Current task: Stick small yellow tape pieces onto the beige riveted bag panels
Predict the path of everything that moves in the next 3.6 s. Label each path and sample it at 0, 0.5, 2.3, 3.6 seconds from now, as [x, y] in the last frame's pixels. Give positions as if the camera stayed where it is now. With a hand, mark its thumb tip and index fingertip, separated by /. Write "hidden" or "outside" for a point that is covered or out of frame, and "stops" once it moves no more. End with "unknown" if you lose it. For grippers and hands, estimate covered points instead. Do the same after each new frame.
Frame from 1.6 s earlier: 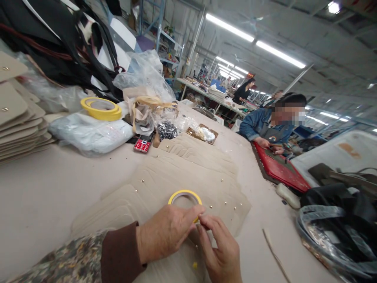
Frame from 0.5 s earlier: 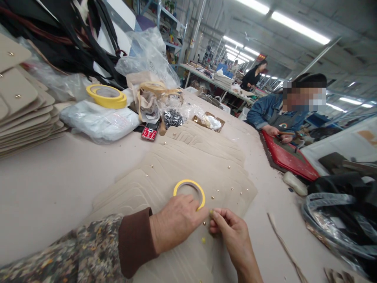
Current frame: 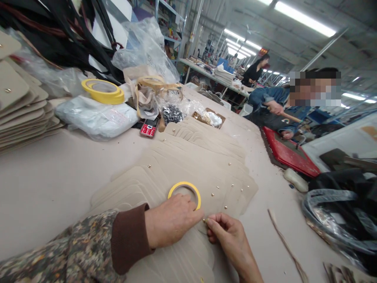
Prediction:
yellow tape roll: [184, 200] [175, 213] [190, 197] [190, 198]
left hand: [192, 219]/[191, 225] [171, 233]/[176, 245] [202, 214]/[215, 202] [195, 223]/[200, 224]
right hand: [206, 218]/[207, 226] [208, 217]/[207, 225] [210, 221]/[205, 217] [208, 212]/[208, 215]

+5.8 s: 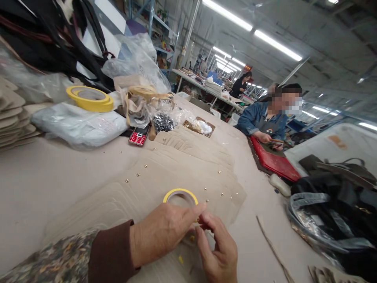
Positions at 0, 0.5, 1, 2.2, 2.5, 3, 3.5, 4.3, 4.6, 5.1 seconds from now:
yellow tape roll: [180, 206] [181, 211] [177, 199] [176, 204] [182, 201] [182, 205] [184, 209] [178, 199] stops
left hand: [192, 226]/[205, 210] [185, 227]/[189, 231] [186, 218]/[186, 223] [177, 220]/[184, 229] [185, 217]/[190, 225] [193, 223]/[204, 208] [189, 227]/[195, 227] [185, 219]/[186, 224] stops
right hand: [202, 230]/[199, 220] [202, 229]/[196, 232] [205, 221]/[204, 227] [201, 226]/[198, 235] [200, 227]/[195, 227] [204, 229]/[200, 224] [203, 228]/[196, 231] [207, 212]/[205, 218] [204, 212]/[203, 219] [203, 212]/[202, 218]

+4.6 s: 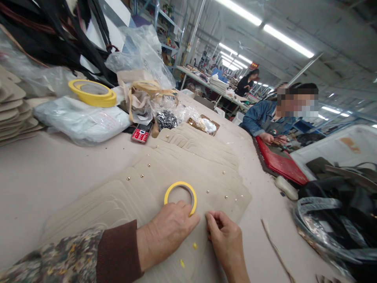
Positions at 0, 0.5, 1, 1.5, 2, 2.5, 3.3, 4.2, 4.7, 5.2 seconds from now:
left hand: [186, 222]/[189, 228] [185, 221]/[189, 228] [184, 223]/[186, 229] [185, 212]/[188, 219] [182, 220]/[184, 225] [187, 217]/[193, 220] [188, 221]/[194, 222] [184, 214]/[185, 218] [183, 214]/[183, 217] [180, 218]/[180, 222]
right hand: [207, 214]/[206, 220] [207, 213]/[205, 220] [207, 218]/[206, 221] [207, 218]/[206, 217] [213, 214]/[212, 207] [206, 222]/[201, 221] [206, 224]/[197, 228] [200, 219]/[199, 226] [192, 226]/[191, 235] [202, 227]/[203, 230]

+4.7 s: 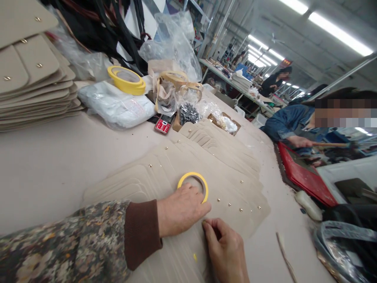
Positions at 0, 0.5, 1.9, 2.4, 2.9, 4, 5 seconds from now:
yellow tape roll: [193, 189] [192, 192] [200, 199] [201, 199] [201, 197] [193, 194] [200, 198]
left hand: [199, 210]/[199, 213] [195, 212]/[196, 216] [208, 221]/[226, 210] [208, 224]/[212, 221] [204, 218]/[206, 223] [199, 215]/[200, 221] [210, 221]/[221, 209]
right hand: [206, 223]/[204, 231] [217, 227]/[216, 229] [217, 226]/[213, 222] [220, 226]/[214, 227] [224, 214]/[220, 220] [223, 217]/[219, 219] [221, 224]/[216, 217]

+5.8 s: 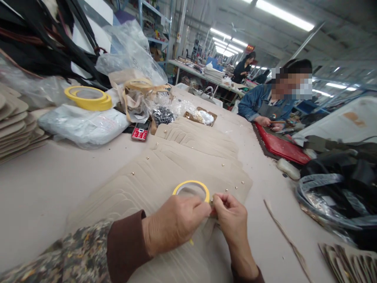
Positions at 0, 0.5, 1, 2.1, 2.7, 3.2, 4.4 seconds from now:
yellow tape roll: [191, 198] [186, 184] [184, 184] [185, 186] [193, 186] [190, 188] [197, 190]
left hand: [198, 208]/[199, 214] [193, 200]/[194, 205] [192, 200]/[193, 203] [195, 203]/[194, 207] [202, 201]/[208, 199] [200, 205]/[211, 193] [207, 207]/[207, 212]
right hand: [212, 197]/[211, 202] [219, 190]/[218, 191] [209, 217]/[210, 227] [208, 218]/[208, 221] [211, 222]/[206, 220] [198, 218]/[190, 221] [220, 200]/[219, 205]

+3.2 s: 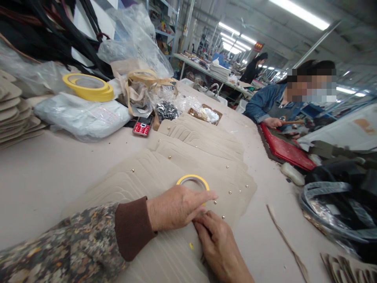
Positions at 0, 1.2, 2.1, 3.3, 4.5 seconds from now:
yellow tape roll: [193, 190] [199, 193] [194, 192] [199, 196] [202, 191]
left hand: [202, 209]/[214, 197] [210, 212]/[209, 216] [201, 212]/[202, 216] [211, 216]/[221, 201] [209, 210]/[209, 212]
right hand: [200, 222]/[191, 225] [223, 204]/[222, 209] [220, 208]/[218, 210] [220, 217]/[216, 209] [226, 221]/[223, 228]

